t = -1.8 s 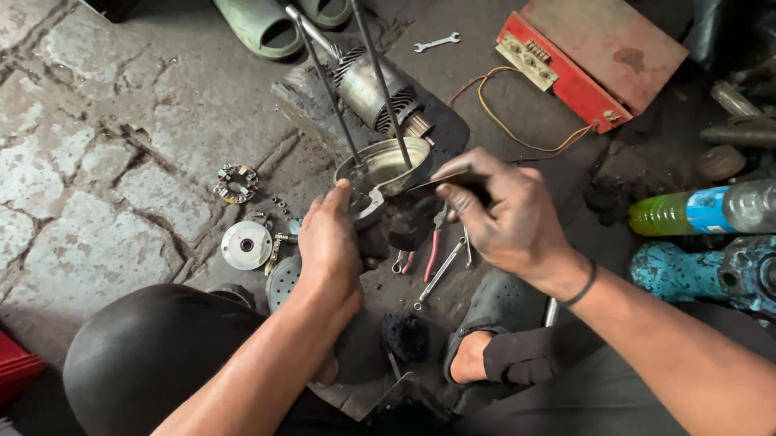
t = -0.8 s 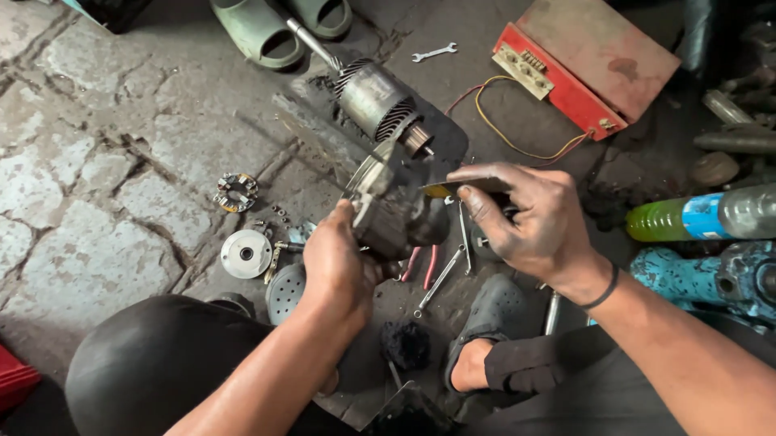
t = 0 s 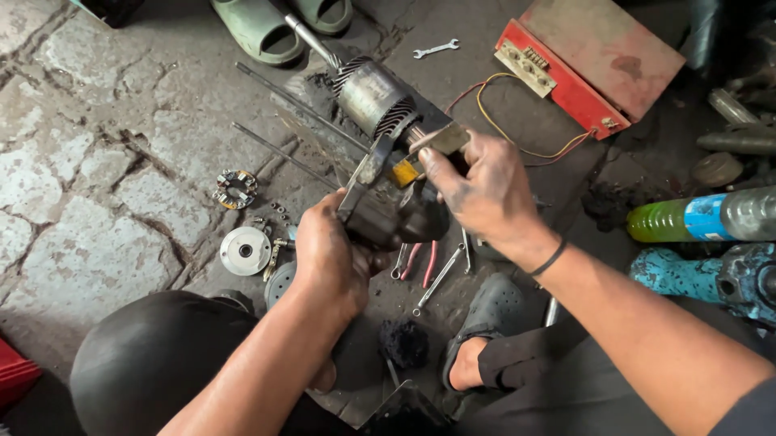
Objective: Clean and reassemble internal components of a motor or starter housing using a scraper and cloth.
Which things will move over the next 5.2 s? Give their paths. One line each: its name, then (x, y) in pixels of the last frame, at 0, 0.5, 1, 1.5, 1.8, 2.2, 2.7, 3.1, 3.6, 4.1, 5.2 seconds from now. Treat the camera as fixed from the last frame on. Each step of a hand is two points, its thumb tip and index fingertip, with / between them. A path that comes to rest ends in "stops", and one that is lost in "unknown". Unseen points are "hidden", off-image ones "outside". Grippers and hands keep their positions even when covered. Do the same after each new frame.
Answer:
left hand: (344, 194)/(373, 200) (329, 190)/(367, 201) (333, 189)/(369, 194) (338, 190)/(376, 196) (340, 190)/(376, 200) (338, 189)/(372, 194) (345, 191)/(377, 202) stops
right hand: (426, 152)/(424, 151) (407, 157)/(402, 146) (402, 153)/(397, 146) (402, 157)/(396, 147) (415, 133)/(411, 123) (388, 183)/(382, 170) (388, 199)/(376, 162) (400, 209)/(384, 174) (422, 164)/(414, 152) (400, 184)/(394, 173) (409, 157)/(407, 155)

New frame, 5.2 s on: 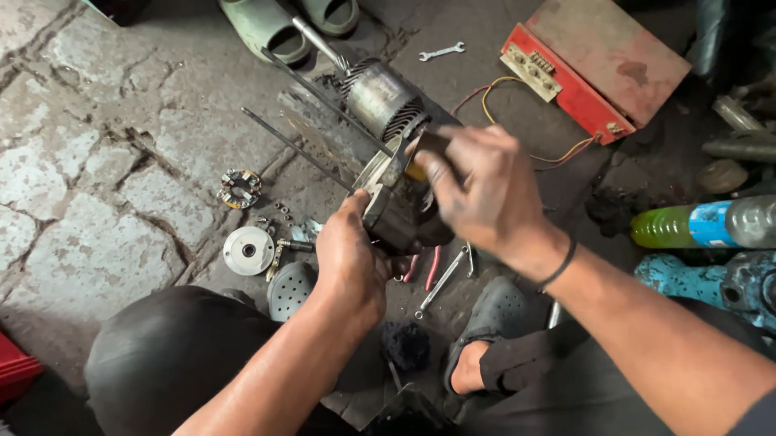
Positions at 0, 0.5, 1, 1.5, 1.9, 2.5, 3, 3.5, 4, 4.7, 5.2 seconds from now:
right hand: (424, 156)/(421, 154) (430, 141)/(423, 133) (427, 155)/(418, 145) (421, 152)/(417, 149) (412, 165)/(410, 158) (431, 149)/(423, 141) (420, 159)/(412, 146) (418, 162)/(407, 148) (419, 163)/(415, 153) (427, 154)/(420, 140) (431, 151)/(426, 139)

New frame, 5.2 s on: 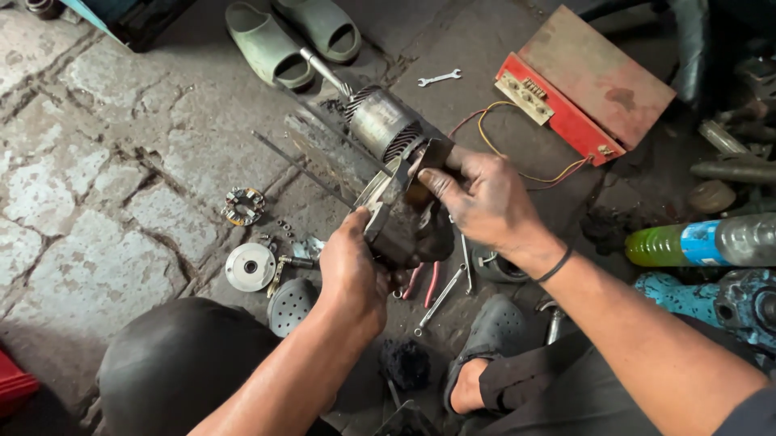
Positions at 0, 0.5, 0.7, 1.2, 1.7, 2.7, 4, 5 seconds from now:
left hand: (362, 210)/(387, 221) (362, 209)/(390, 221) (362, 209)/(390, 219) (363, 209)/(392, 221) (361, 209)/(385, 217) (362, 208)/(386, 215) (363, 208)/(391, 221) (351, 191)/(373, 193)
right hand: (428, 172)/(423, 161) (428, 172)/(424, 157) (427, 174)/(423, 160) (427, 170)/(425, 157) (410, 181)/(407, 170) (409, 174)/(412, 170) (430, 190)/(424, 173) (483, 140)/(476, 130)

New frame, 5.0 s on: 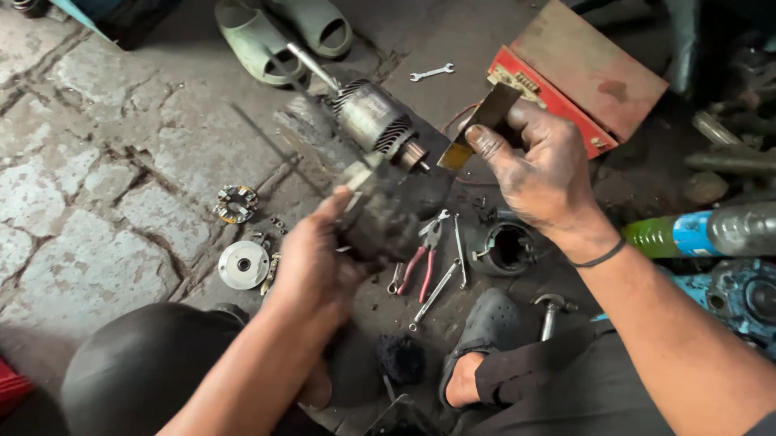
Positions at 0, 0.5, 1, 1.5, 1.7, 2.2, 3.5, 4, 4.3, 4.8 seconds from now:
left hand: (340, 188)/(364, 190) (384, 218)/(367, 221) (369, 211)/(358, 221) (374, 209)/(360, 223) (358, 201)/(357, 213) (342, 212)/(372, 215) (382, 201)/(400, 222) (380, 191)/(399, 217) (368, 186)/(397, 225) (370, 189)/(394, 219)
right hand: (471, 133)/(464, 123) (502, 118)/(501, 107) (506, 123)/(506, 108) (504, 127)/(503, 110) (498, 132)/(498, 117) (479, 171)/(480, 157) (412, 186)/(409, 167) (415, 180)/(424, 170) (417, 181)/(414, 162) (418, 173)/(423, 172)

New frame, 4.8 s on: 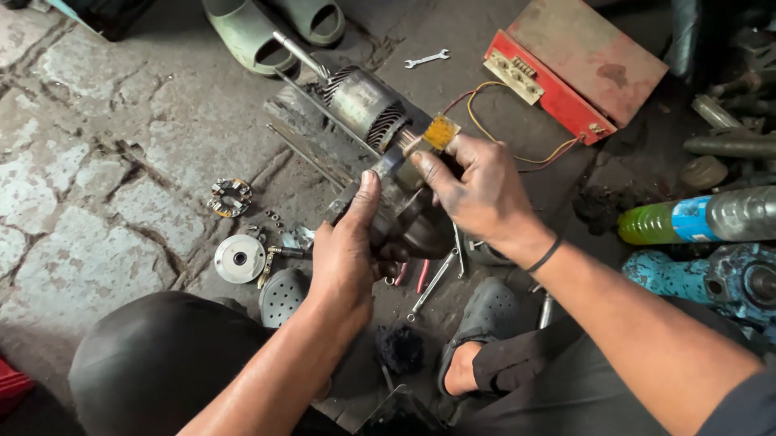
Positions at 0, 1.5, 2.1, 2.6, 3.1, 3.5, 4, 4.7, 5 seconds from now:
left hand: (369, 176)/(394, 207) (374, 175)/(395, 208) (376, 179)/(396, 211) (377, 177)/(398, 209) (386, 186)/(400, 207) (370, 182)/(401, 217) (355, 180)/(395, 222) (344, 178)/(391, 210) (351, 177)/(394, 210)
right hand: (418, 159)/(423, 159) (409, 168)/(405, 155) (420, 159)/(440, 173) (416, 164)/(421, 162) (409, 174)/(407, 160) (412, 172)/(411, 167) (403, 173)/(423, 178) (403, 170)/(417, 171) (405, 172)/(433, 182)

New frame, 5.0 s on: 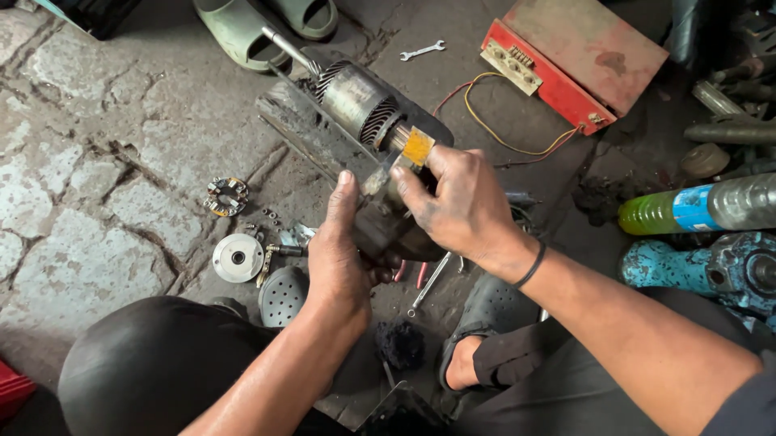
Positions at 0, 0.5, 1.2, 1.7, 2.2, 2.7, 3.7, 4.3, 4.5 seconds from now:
left hand: (340, 177)/(386, 210) (342, 178)/(377, 212) (333, 177)/(374, 212) (334, 176)/(374, 206) (333, 176)/(364, 218) (331, 180)/(365, 207) (334, 175)/(372, 216) (332, 178)/(363, 219) (336, 179)/(369, 216)
right hand: (395, 171)/(425, 181) (393, 170)/(416, 177) (389, 183)/(412, 191) (405, 165)/(410, 169) (384, 204)/(379, 184) (405, 171)/(410, 175) (392, 189)/(393, 180) (411, 161)/(417, 162) (395, 180)/(394, 168)

